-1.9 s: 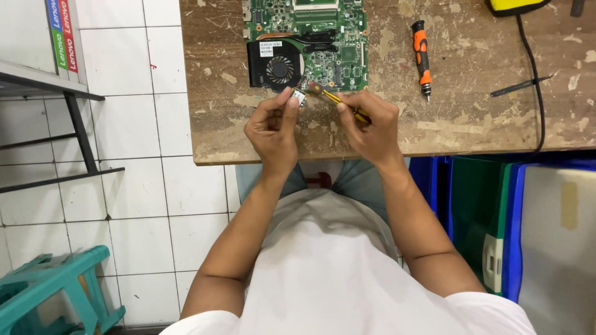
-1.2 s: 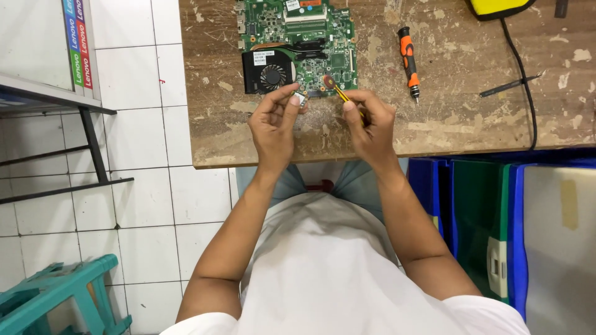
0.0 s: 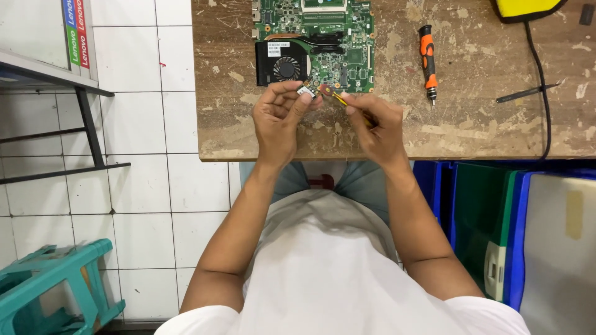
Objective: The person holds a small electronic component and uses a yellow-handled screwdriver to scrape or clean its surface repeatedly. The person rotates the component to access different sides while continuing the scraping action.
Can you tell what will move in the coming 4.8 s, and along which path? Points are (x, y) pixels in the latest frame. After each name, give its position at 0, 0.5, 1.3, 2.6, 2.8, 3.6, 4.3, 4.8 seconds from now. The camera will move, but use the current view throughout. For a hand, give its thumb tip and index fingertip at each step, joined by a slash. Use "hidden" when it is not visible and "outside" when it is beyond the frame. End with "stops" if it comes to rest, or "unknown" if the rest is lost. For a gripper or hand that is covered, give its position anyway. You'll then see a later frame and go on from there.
left hand: (307, 94)/(302, 84) (318, 99)/(307, 84) (312, 94)/(305, 79) (300, 88)/(300, 75) (299, 89)/(299, 77) (302, 92)/(296, 81) stops

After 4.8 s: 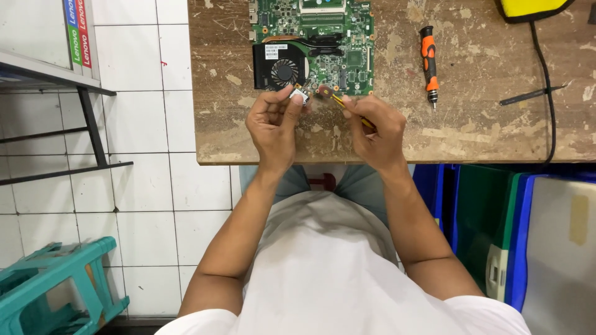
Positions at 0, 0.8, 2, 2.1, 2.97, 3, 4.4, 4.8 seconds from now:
small wireless card with white label: (300, 94) (302, 96) (308, 100) (315, 104) (310, 101) stops
left hand: (299, 97)/(293, 89) (299, 96)/(299, 82) (305, 98)/(302, 92) (315, 104)/(310, 96) (306, 99)/(303, 94) (310, 101)/(307, 96) (306, 98)/(300, 82) (306, 100)/(303, 84)
right hand: (347, 105)/(340, 103) (335, 111)/(329, 111) (339, 112)/(335, 107) (339, 112)/(336, 110) (342, 110)/(335, 106) (342, 110)/(335, 106) (350, 108)/(344, 100) (347, 107)/(343, 103)

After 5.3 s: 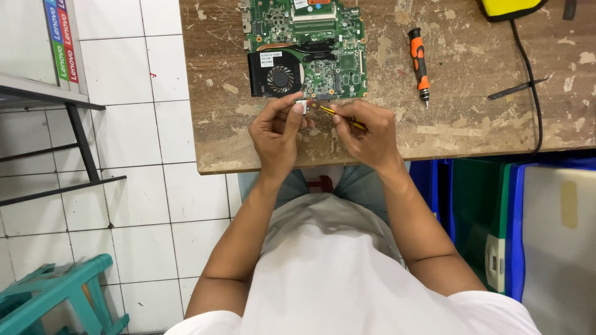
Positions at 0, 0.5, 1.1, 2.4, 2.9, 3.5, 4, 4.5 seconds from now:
left hand: (301, 105)/(300, 93) (303, 103)/(299, 96) (299, 104)/(293, 103) (301, 104)/(290, 103) (305, 109)/(306, 93) (306, 111)/(308, 94) (307, 110)/(306, 91) (306, 111)/(304, 87)

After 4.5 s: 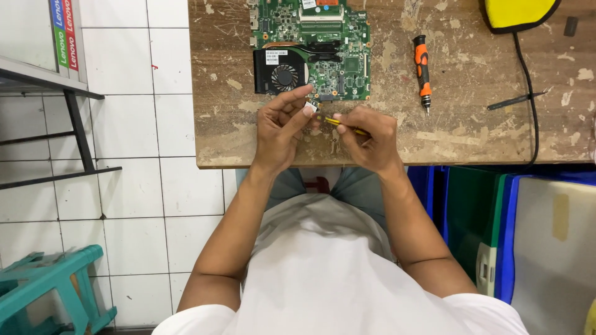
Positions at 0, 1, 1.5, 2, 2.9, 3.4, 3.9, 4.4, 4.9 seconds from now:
small wireless card with white label: (311, 108) (312, 110) (308, 104) (306, 102) (319, 110) (317, 108) (303, 103) (321, 113) (325, 114)
yellow-handled brush tool: (341, 125) (353, 105) (346, 116) (349, 114) (349, 115) (352, 111) (348, 116) stops
left hand: (310, 111)/(308, 87) (311, 110)/(306, 85) (306, 105)/(305, 97) (304, 103)/(301, 91) (321, 111)/(319, 98) (318, 111)/(303, 97) (305, 106)/(301, 96) (325, 116)/(316, 107) (329, 118)/(321, 106)
right hand: (336, 123)/(336, 122) (355, 110)/(351, 104) (346, 119)/(342, 115) (349, 115)/(345, 110) (348, 114)/(345, 111) (356, 111)/(349, 106) (347, 117)/(343, 113) stops

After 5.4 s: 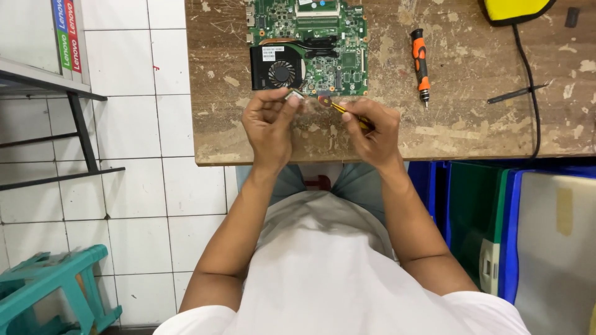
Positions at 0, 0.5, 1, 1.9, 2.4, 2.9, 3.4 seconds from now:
small wireless card with white label: (295, 95) (307, 102) (312, 105) (312, 108) (319, 115) (296, 96) (304, 101)
left hand: (292, 98)/(286, 92) (308, 105)/(302, 98) (313, 109)/(307, 99) (312, 107)/(312, 98) (319, 115)/(313, 104) (300, 99)/(288, 91) (313, 110)/(300, 102)

